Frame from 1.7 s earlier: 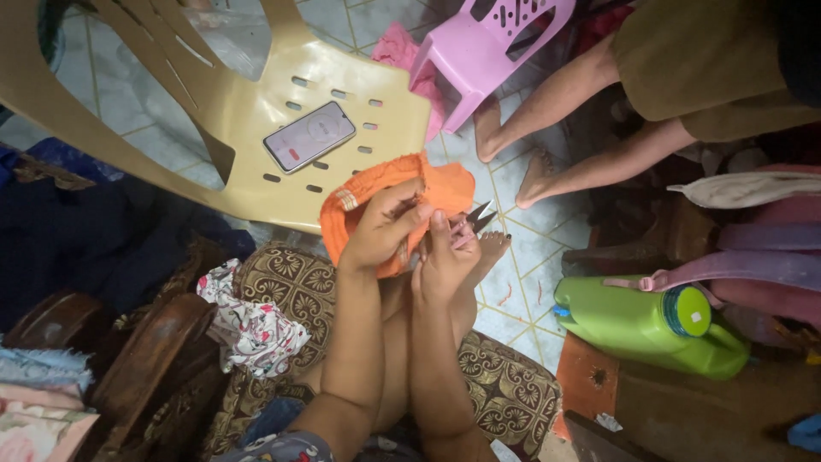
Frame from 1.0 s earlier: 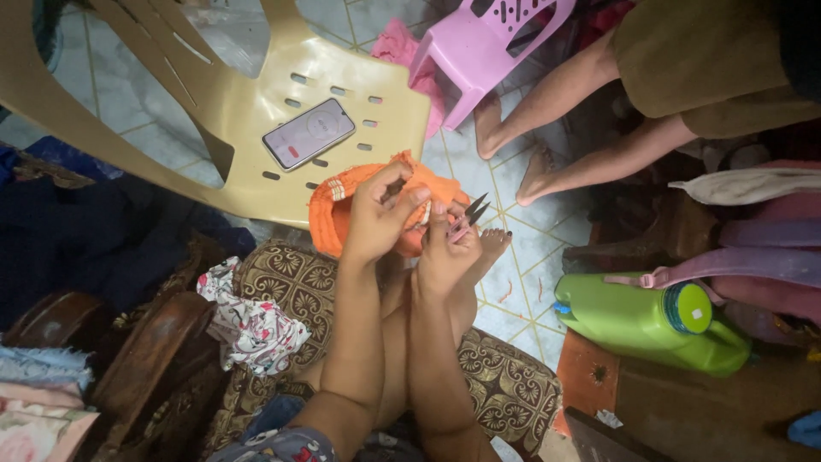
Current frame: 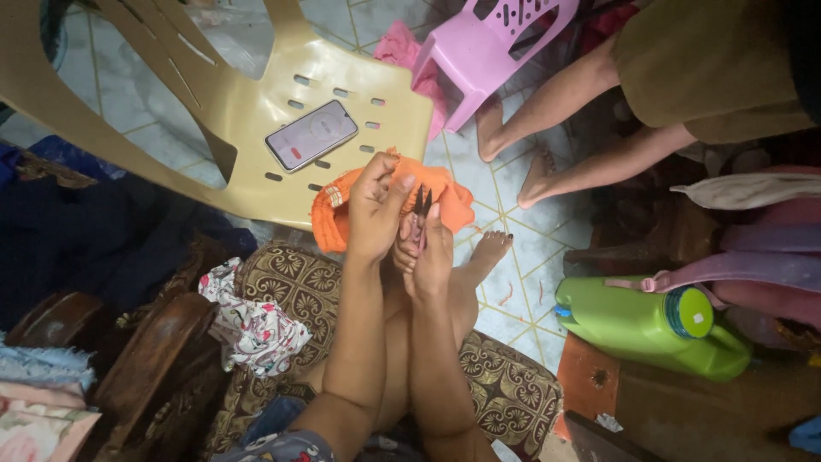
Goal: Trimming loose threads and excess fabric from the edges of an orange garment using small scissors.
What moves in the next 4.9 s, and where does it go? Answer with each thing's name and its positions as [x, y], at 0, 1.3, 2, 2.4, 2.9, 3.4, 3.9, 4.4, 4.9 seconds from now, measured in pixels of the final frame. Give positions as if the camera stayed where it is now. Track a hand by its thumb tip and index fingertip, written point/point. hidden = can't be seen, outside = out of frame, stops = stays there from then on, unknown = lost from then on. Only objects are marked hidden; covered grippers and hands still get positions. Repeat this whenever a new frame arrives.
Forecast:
small pink-handled scissors: [421, 218] [420, 217] [420, 215] [456, 215] [463, 219] [412, 220] [418, 219] [428, 219] [414, 221]
left hand: [405, 175]/[404, 169] [405, 177]/[413, 174] [407, 180]/[408, 172] [434, 193]/[432, 189] [429, 193]/[412, 185] [394, 169]/[394, 169] [402, 174]/[398, 168] [416, 172]/[407, 170] [390, 167]/[383, 164]
right hand: [444, 205]/[404, 235] [433, 205]/[410, 240] [437, 204]/[411, 235] [431, 200]/[442, 200] [442, 201]/[447, 200] [434, 209]/[392, 229] [438, 208]/[403, 229] [449, 208]/[414, 230] [433, 208]/[399, 238]

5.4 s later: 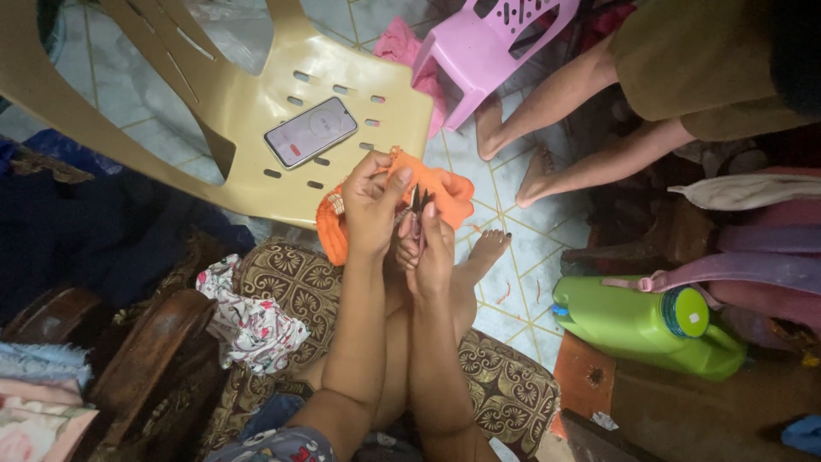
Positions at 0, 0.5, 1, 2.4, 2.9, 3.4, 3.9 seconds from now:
small pink-handled scissors: [417, 217] [422, 218] [426, 218] [427, 218] [459, 212] [464, 217] [470, 221]
left hand: [400, 171]/[391, 165] [409, 176]/[401, 169] [419, 180]/[408, 172] [415, 178]/[415, 170] [430, 182]/[426, 191] [438, 208]/[423, 195] [430, 189]/[418, 183]
right hand: [440, 206]/[403, 233] [439, 208]/[411, 236] [438, 208]/[417, 237] [443, 208]/[418, 238] [447, 203]/[444, 210] [439, 203]/[440, 207] [448, 201]/[454, 197]

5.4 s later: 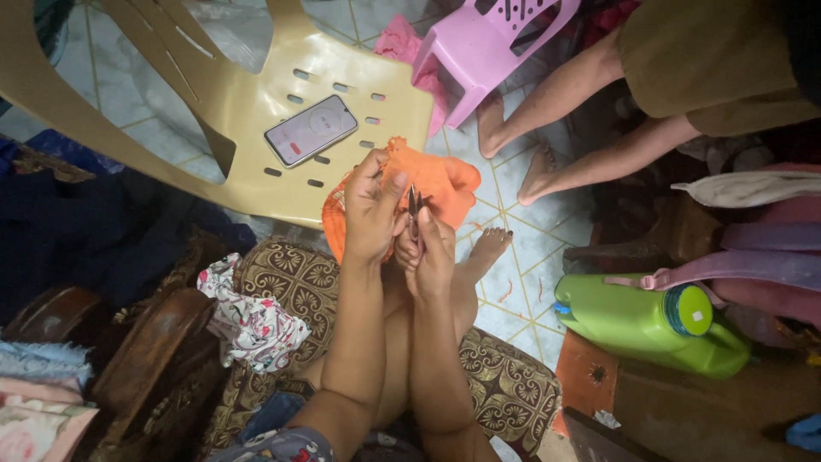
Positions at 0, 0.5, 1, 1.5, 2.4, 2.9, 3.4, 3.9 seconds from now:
left hand: [398, 170]/[401, 164] [410, 174]/[409, 164] [411, 177]/[411, 165] [407, 176]/[411, 165] [415, 176]/[420, 164] [414, 177]/[420, 168] [407, 174]/[412, 164] [425, 181]/[426, 181]
right hand: [430, 209]/[395, 229] [433, 211]/[404, 230] [429, 209]/[406, 235] [433, 211]/[402, 232] [435, 211]/[407, 233] [436, 211]/[410, 234] [436, 210]/[409, 234] [429, 212]/[417, 231]

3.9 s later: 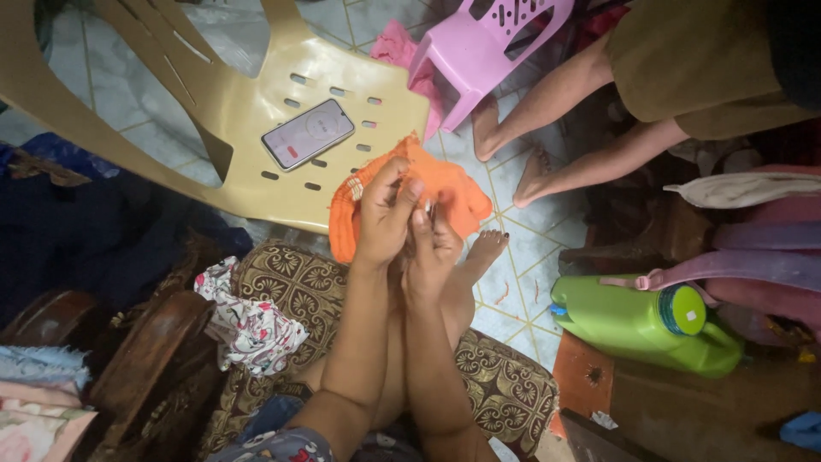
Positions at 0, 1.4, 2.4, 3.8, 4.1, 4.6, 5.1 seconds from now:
orange garment: [408, 194] [399, 202] [381, 187] [387, 194] stops
small pink-handled scissors: [430, 218] [489, 226] [471, 232] [418, 217] stops
left hand: [425, 183]/[426, 183] [425, 183]/[415, 174] [387, 168]/[388, 164] [396, 180]/[404, 165] [402, 182]/[399, 154] stops
right hand: [428, 214]/[416, 233] [458, 204]/[474, 208] [408, 215]/[444, 245] [438, 206]/[398, 232] [439, 203]/[402, 231] stops

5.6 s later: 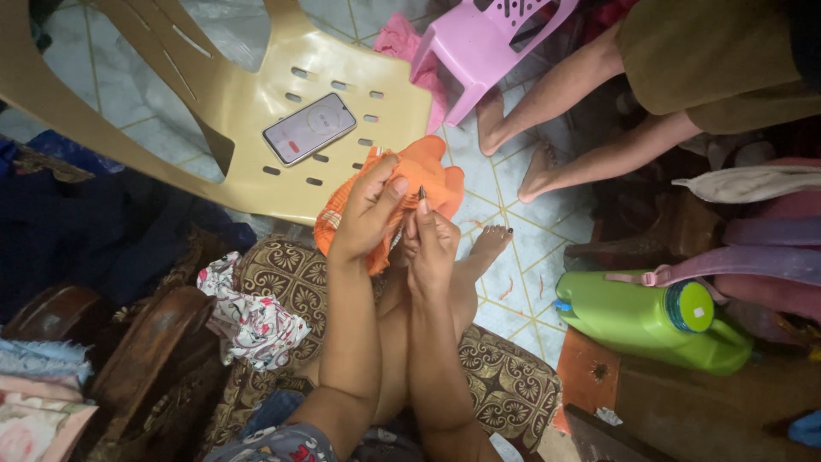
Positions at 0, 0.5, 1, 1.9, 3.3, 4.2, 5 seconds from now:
orange garment: [391, 194] [391, 195] [393, 199] [383, 193] [379, 200] [372, 210] [370, 209]
small pink-handled scissors: [421, 212] [417, 210] [421, 214] [445, 219] [457, 208] [448, 207] [447, 204]
left hand: [405, 180]/[410, 183] [395, 182]/[401, 156] [400, 180]/[414, 176] [396, 184]/[394, 200] [419, 191]/[406, 198] [315, 380]/[294, 336] [473, 314]/[534, 332]
right hand: [430, 201]/[409, 236] [430, 202]/[406, 234] [432, 205]/[409, 238] [430, 208]/[425, 219] [422, 198]/[437, 191] [417, 199]/[420, 197] [413, 199]/[418, 194]

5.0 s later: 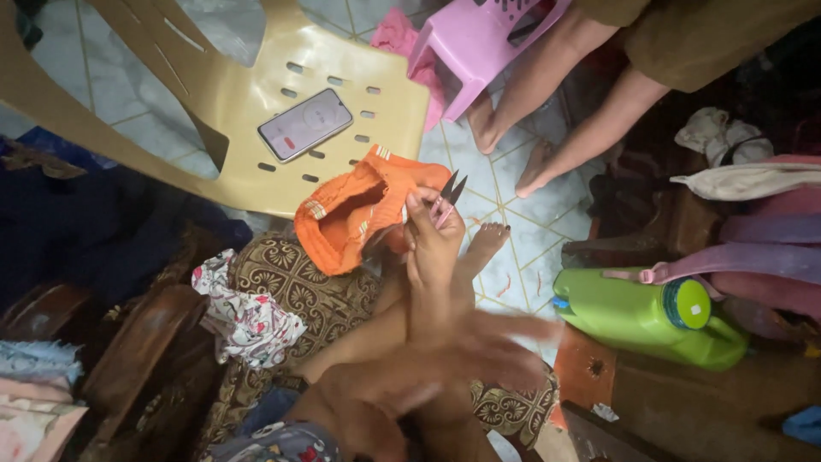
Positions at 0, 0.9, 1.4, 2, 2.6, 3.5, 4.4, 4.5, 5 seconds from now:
orange garment: [368, 205] [372, 205] [373, 204] [375, 199] [382, 201] [388, 198] [396, 202] stops
small pink-handled scissors: [446, 200] [448, 200] [449, 201] [454, 202] [459, 220] [414, 215] stops
left hand: [472, 311]/[533, 329] [455, 150]/[472, 150] [810, 362]/[777, 298] [419, 237]/[416, 215] [413, 196]/[407, 187] [392, 179]/[398, 160] [399, 175]/[412, 178] stops
right hand: [412, 196]/[416, 190] [414, 196]/[420, 190] [416, 195]/[420, 190] [421, 196]/[425, 192] [437, 199]/[444, 191] [430, 209]/[398, 234] stops

